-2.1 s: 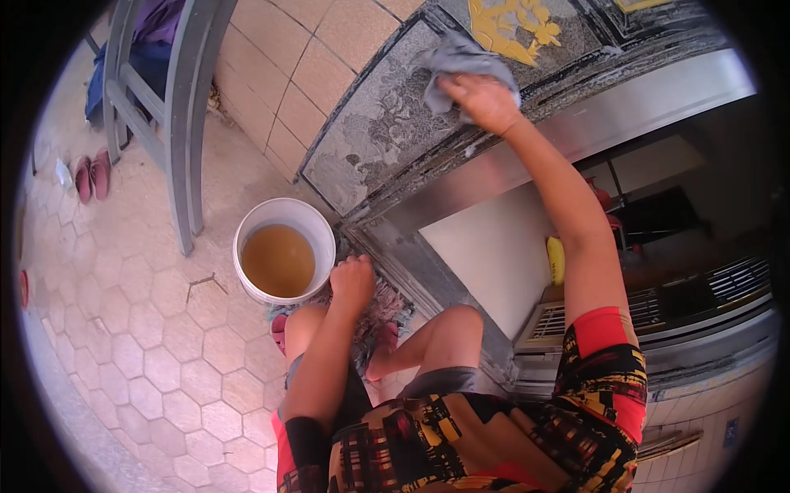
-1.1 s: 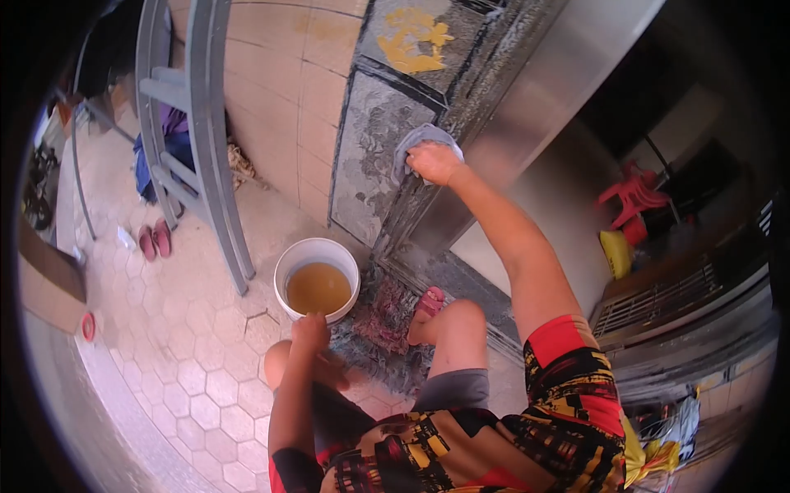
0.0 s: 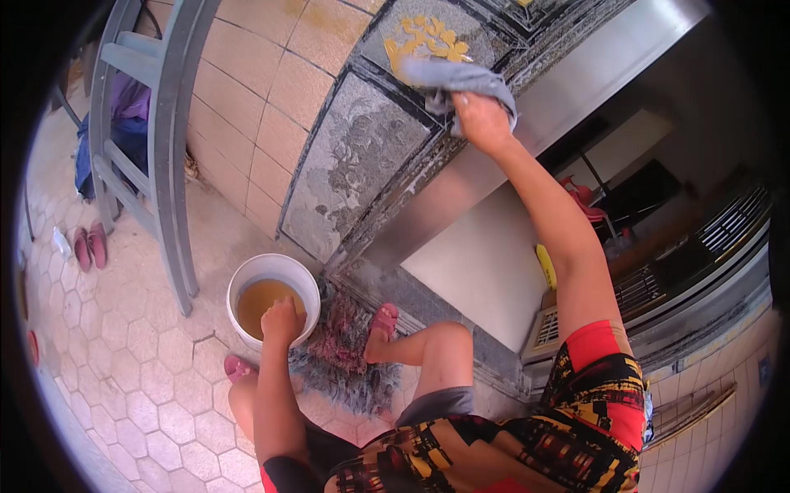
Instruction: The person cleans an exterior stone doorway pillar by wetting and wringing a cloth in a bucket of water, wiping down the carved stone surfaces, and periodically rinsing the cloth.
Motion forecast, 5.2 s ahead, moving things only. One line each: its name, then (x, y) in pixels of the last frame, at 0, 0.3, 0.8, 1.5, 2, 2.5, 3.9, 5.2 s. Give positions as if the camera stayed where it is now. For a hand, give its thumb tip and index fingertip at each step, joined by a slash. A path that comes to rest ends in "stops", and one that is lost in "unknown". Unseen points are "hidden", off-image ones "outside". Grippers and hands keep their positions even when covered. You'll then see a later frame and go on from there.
gray cleaning cloth: (464, 84) (489, 51) (474, 56) (459, 107) (478, 44) (427, 11) (476, 66) (395, 60)
left hand: (302, 315)/(290, 304) (303, 318)/(289, 307) (303, 314)/(290, 304) (301, 312)/(287, 301) (304, 312)/(290, 302) (315, 318)/(303, 309) (332, 312)/(317, 301) (323, 313)/(310, 300)
right hand: (459, 103)/(448, 89) (486, 74)/(481, 62) (474, 71)/(465, 54) (459, 129)/(449, 117) (475, 57)/(467, 46) (425, 23)/(416, 15) (474, 94)/(463, 80) (395, 75)/(387, 64)

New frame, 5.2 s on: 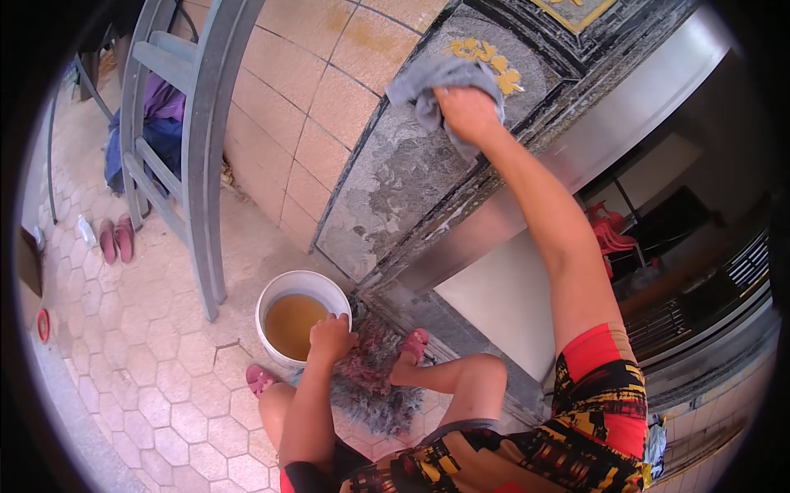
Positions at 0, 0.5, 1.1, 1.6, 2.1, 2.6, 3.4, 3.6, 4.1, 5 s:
gray cleaning cloth: (444, 84) (448, 97) (509, 124) (514, 125) (514, 130) (518, 152) (563, 104) (530, 137) (575, 89) (537, 122)
right hand: (445, 100)/(436, 88) (445, 111)/(438, 91) (509, 151)/(502, 130) (512, 153)/(502, 135) (514, 146)/(507, 127) (507, 159)/(505, 145) (552, 120)/(560, 117) (515, 160)/(520, 160) (567, 86)/(578, 89) (508, 135)/(532, 131)

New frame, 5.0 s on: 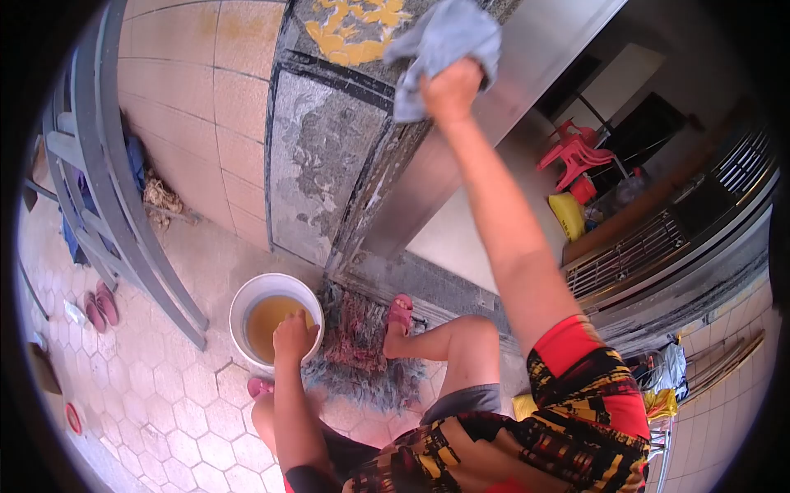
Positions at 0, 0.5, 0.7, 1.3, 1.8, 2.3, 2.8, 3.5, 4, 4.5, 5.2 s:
gray cleaning cloth: (444, 47) (389, 193) (325, 267) (242, 312) (273, 313) (275, 311) (272, 304) (267, 301) (285, 279) (274, 305) (519, 1)
left hand: (316, 328)/(301, 315) (316, 321)/(301, 312) (290, 295)/(294, 292) (231, 300)/(237, 291) (257, 304)/(267, 292) (269, 290)/(270, 298) (260, 293)/(261, 302) (234, 285)/(250, 287) (233, 303)/(234, 301) (259, 293)/(261, 281) (300, 298)/(298, 293)
right hand: (413, 72)/(441, 59) (408, 175)/(401, 151) (317, 247)/(302, 231) (256, 327)/(245, 312) (261, 317)/(256, 308) (267, 331)/(261, 319) (267, 329)/(259, 313) (267, 288)/(268, 288) (297, 253)/(285, 254) (306, 264)/(317, 251) (501, 1)/(540, 4)

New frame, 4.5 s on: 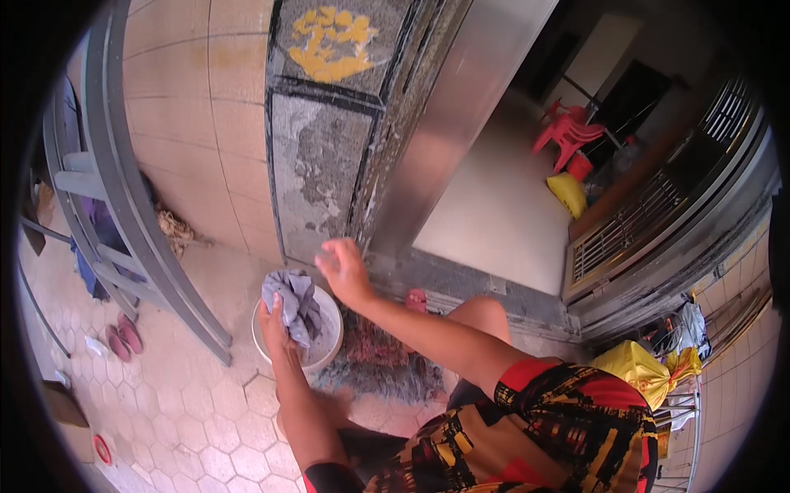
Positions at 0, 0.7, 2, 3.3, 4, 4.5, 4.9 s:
gray cleaning cloth: (293, 304) outside (413, 109) (458, 42) outside (417, 61) (452, 8)
left hand: (278, 294)/(278, 284) (316, 296)/(314, 292) (334, 303)/(321, 299) (330, 308)/(318, 302) (318, 304)/(306, 300) (317, 311)/(306, 306) (311, 314)/(299, 308)
right hand: (317, 260)/(327, 247) (448, 3)/outside (400, 95)/(435, 93) (454, 24)/(472, 35) outside (415, 94)/(418, 53) outside

